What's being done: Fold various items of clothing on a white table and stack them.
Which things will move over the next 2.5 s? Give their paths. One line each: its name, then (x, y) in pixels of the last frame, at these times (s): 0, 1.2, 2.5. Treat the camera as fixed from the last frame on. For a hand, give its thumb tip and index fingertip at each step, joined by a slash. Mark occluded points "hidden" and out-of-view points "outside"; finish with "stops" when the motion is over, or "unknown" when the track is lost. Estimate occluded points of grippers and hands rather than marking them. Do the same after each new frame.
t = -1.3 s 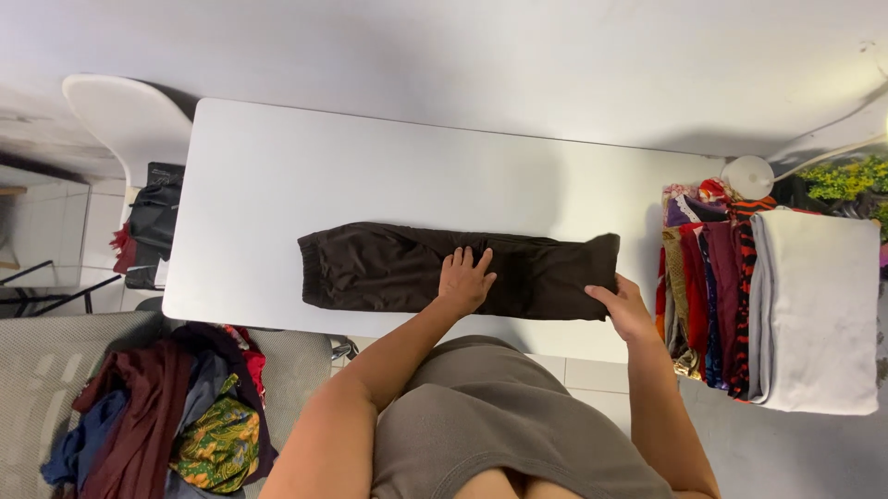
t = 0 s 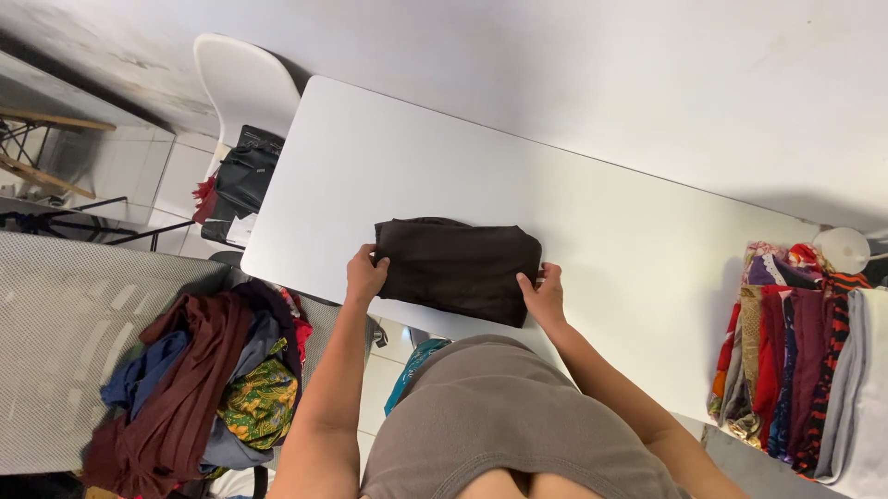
dark brown pants: (457, 268) (657, 332) (868, 476)
left hand: (387, 258)/(375, 245) (628, 264)/(623, 236) (884, 457)/outside
right hand: (520, 273)/(543, 262) (689, 401)/(693, 381) (820, 497)/outside

